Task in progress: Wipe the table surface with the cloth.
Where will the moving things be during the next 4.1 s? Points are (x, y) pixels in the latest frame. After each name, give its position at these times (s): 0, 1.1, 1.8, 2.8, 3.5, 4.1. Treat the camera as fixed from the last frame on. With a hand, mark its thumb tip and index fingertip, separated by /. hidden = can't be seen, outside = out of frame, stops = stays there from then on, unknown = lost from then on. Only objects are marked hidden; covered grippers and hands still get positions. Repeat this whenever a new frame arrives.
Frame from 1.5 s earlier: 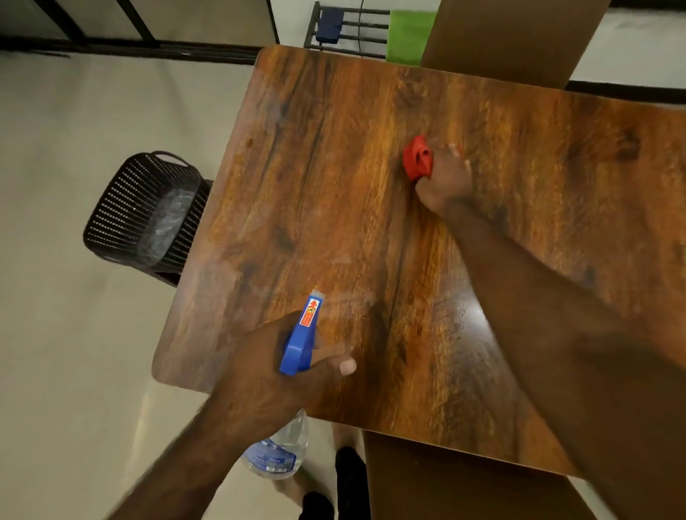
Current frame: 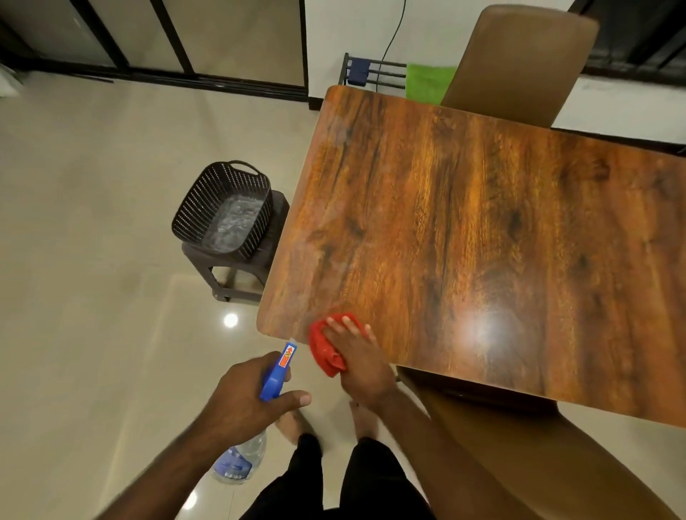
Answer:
red cloth: (333, 342) (277, 273) (357, 318) (381, 243) (292, 219) (319, 222)
clear spray bottle with blue nozzle: (252, 425) (178, 400) (200, 346) (210, 273) (213, 238) (240, 201)
left hand: (312, 394)/(286, 381) (238, 364)/(218, 358) (260, 320)/(244, 314) (272, 256)/(252, 255) (266, 220)/(249, 221) (289, 189)/(270, 188)
right hand: (343, 365)/(328, 320) (287, 297)/(273, 253) (366, 342)/(359, 295) (382, 268)/(388, 226) (301, 242)/(282, 205) (319, 241)/(313, 207)

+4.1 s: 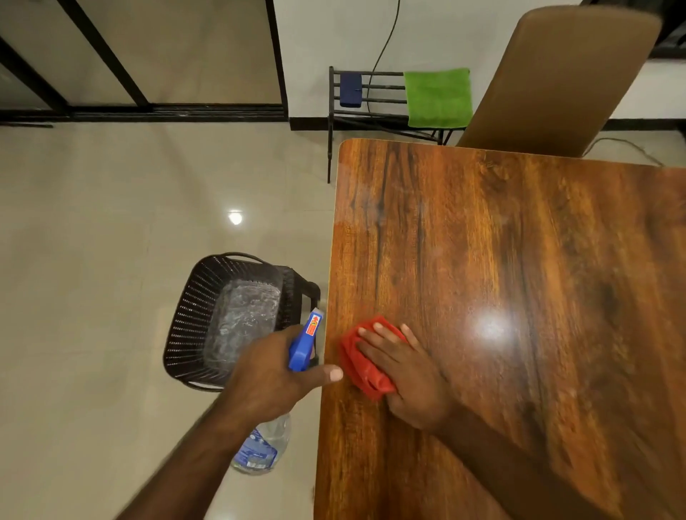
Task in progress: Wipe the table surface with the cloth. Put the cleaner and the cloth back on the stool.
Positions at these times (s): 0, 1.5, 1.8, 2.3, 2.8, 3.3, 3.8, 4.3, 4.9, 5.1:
red cloth: (371, 357) (345, 159) (342, 202) (527, 209) (422, 297) (458, 372) (260, 446) (238, 433) (271, 420) (270, 425)
clear spray bottle with blue nozzle: (277, 405) (301, 297) (330, 295) (356, 304) (345, 385) (269, 501) outside (2, 440) (178, 342) (185, 346)
left hand: (346, 369)/(312, 360) (348, 268)/(320, 266) (377, 269)/(349, 264) (407, 279)/(367, 276) (397, 344)/(365, 326) (348, 449)/(321, 406) (195, 476)/(192, 434) (72, 377)/(86, 357) (216, 338)/(209, 319) (221, 346)/(213, 329)
right hand: (375, 384)/(359, 336) (344, 183)/(343, 139) (341, 226)/(340, 180) (520, 232)/(541, 202) (426, 330)/(423, 275) (442, 404)/(474, 357) (247, 436)/(253, 415) (219, 420)/(240, 400) (259, 405)/(278, 387) (259, 412)/(286, 389)

